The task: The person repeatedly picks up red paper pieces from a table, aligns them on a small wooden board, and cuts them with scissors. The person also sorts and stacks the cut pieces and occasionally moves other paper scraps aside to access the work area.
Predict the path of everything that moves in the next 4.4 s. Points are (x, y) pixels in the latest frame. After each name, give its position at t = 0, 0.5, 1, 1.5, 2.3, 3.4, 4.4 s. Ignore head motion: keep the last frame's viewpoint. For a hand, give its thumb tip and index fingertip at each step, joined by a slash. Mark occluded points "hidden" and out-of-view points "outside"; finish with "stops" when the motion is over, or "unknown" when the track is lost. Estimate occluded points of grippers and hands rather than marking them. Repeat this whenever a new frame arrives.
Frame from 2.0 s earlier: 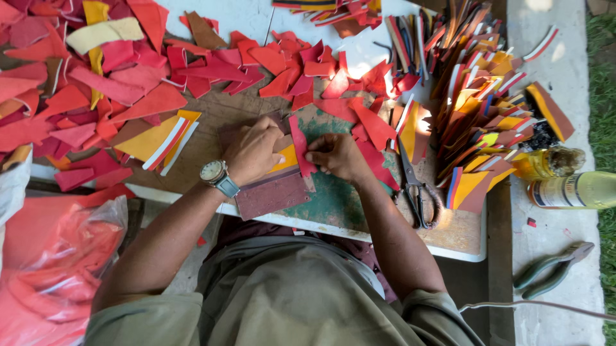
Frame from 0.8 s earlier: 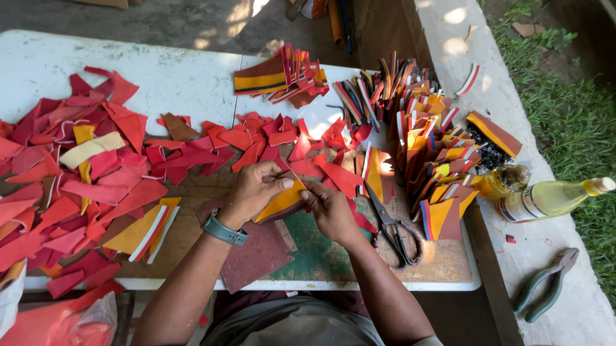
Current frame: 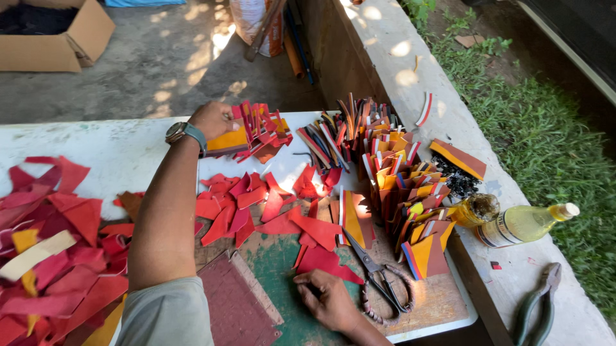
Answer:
brown and yellow striped panel: (226, 137) (197, 126) stops
brown and yellow panel with red-white stripe: (355, 218) (355, 218) (355, 218) (348, 226) (241, 265) (195, 317) (190, 329)
left hand: (237, 127)/(231, 120) (230, 118)/(211, 96) (204, 207)/(194, 194) (354, 212)/(349, 202) (210, 278)/(203, 263) (158, 336)/(146, 329) (156, 338)/(138, 322)
right hand: (302, 289)/(298, 281) (300, 294)/(295, 286) (334, 293)/(335, 278) (356, 280)/(348, 260) (273, 293)/(274, 259) (225, 324)/(228, 307) outside/(226, 321)

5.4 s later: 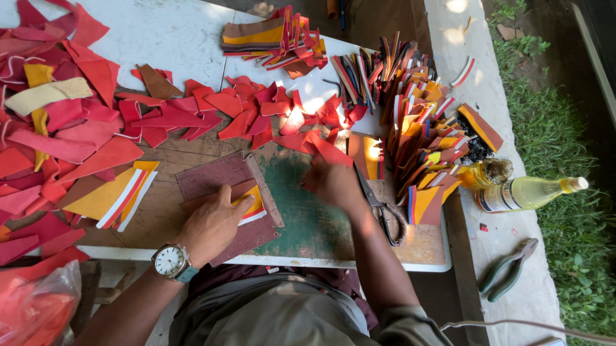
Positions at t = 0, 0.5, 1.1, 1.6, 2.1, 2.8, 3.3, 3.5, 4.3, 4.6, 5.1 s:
small red four-sided scrap: hidden hidden hidden hidden hidden hidden (320, 111) (326, 116) (275, 198) stops
red triangular scrap: hidden hidden hidden hidden hidden (216, 101) (222, 106) (216, 109) (191, 118) stops
left hand: (234, 214)/(248, 195) (231, 218)/(249, 198) (231, 218)/(249, 194) (229, 219)/(238, 205) (201, 134)/(195, 131) (207, 96)/(201, 88) (217, 103)/(212, 96) (252, 104)/(248, 101) (267, 220)/(260, 212) (263, 218)/(267, 208) (260, 211)/(262, 207)
right hand: (308, 177)/(311, 168) (357, 121)/(354, 126) (354, 130)/(350, 132) (297, 141)/(298, 130) (267, 157)/(264, 142) (295, 117)/(292, 109) (320, 114)/(321, 116) (328, 118)/(326, 113) (279, 196)/(280, 181) stops

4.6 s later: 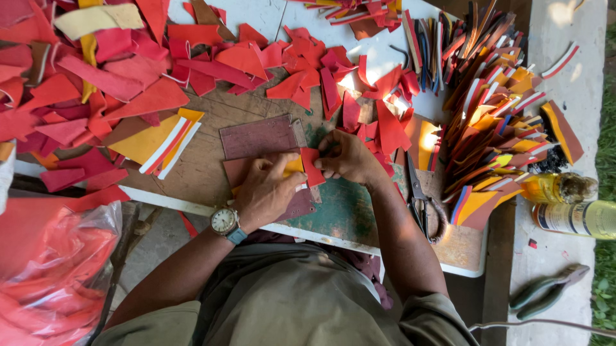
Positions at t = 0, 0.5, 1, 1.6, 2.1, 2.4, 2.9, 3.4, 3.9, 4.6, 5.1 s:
small red four-sided scrap: (312, 166) (312, 168) (310, 171) (328, 176) (378, 191) stops
large jagged red scrap: hidden hidden hidden hidden hidden hidden (314, 65) (342, 56) (352, 118) (364, 135) (363, 138)
red triangular scrap: (244, 59) (244, 59) (244, 59) (244, 59) (244, 59) (244, 59) (244, 59) (244, 59) (244, 59) (226, 4) (231, 7)
left hand: (295, 188)/(302, 178) (294, 180)/(297, 176) (292, 192)/(299, 179) (285, 192)/(297, 181) (285, 197)/(297, 183) (283, 196)/(299, 181) (291, 202)/(298, 182) (285, 197)/(298, 182) (279, 197)/(295, 182) (201, 12)/(198, 13) (260, 70)/(242, 42)
right hand: (316, 165)/(323, 151) (318, 164)/(323, 152) (310, 173)/(315, 169) (332, 176)/(339, 168) (381, 177)/(393, 165) (342, 116)/(358, 103) (309, 90)/(319, 73) (351, 81)/(356, 78) (365, 137)/(371, 126) (369, 153)/(377, 146) (368, 153)/(375, 146)

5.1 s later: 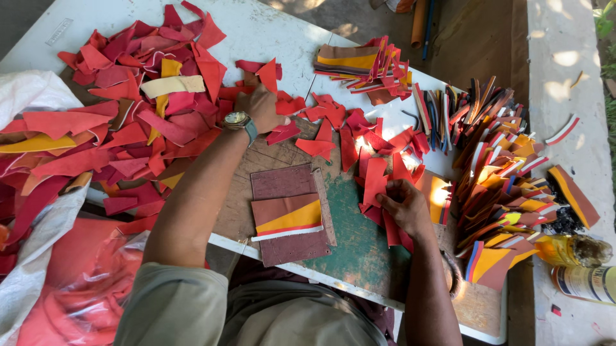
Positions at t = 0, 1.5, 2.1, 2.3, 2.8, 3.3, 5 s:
small red four-sided scrap: (392, 230) (392, 230) (405, 207) (443, 202) (381, 252) stops
pointed crimson scrap: hidden (389, 220) (404, 187) (452, 180) (393, 231) stops
large jagged red scrap: (374, 183) (391, 158) (370, 159) (365, 171) hidden hidden hidden
tapered red scrap: hidden hidden hidden hidden (396, 175) (442, 215) (405, 222)
left hand: (286, 123)/(273, 101) (373, 132)/(377, 141) (366, 141)/(353, 146) (363, 148)/(354, 156) (380, 152)/(373, 149) (369, 176)/(365, 171) outside
right hand: (380, 196)/(386, 189) (408, 175)/(407, 172) (405, 199)/(416, 194) (459, 197)/(463, 196) (403, 187)/(415, 189) (454, 233)/(460, 219) (414, 144)/(423, 147)

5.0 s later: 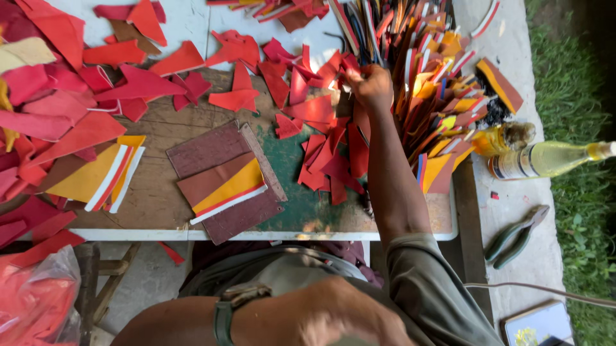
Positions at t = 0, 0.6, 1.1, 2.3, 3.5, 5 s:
notched crimson scrap: (351, 70) (321, 114) (273, 105) (261, 156) (307, 164) (277, 161)
left hand: outside (317, 125)/(300, 92) (267, 129)/(269, 89) (250, 181)/(254, 173) (294, 166)/(295, 156) (265, 146)/(259, 148)
right hand: (351, 68)/(362, 69) (335, 113)/(338, 110) (292, 120)/(297, 111) (274, 169)/(262, 153) (320, 156)/(319, 147) (287, 174)/(283, 165)

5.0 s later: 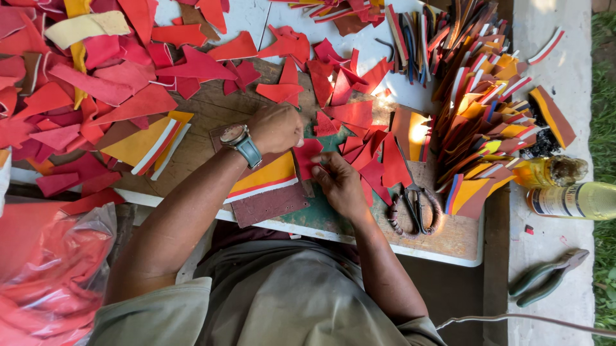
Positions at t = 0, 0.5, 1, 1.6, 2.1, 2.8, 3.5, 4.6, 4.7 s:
brown and yellow panel with red-white stripe: (258, 176) (261, 166) (251, 168) (247, 174) stops
left hand: (298, 140)/(292, 141) (295, 144)/(290, 138) (290, 172)/(284, 168) (289, 176)/(288, 172) (288, 178)/(292, 167) (303, 190)/(298, 169) (274, 170)/(279, 170) (295, 185)/(294, 172) (289, 182)/(292, 172)
right hand: (316, 170)/(313, 161) (306, 176)/(301, 159) (306, 178)/(297, 161) (304, 179)/(295, 163) (306, 188)/(297, 167) (303, 220)/(305, 209) (309, 213)/(297, 181) stops

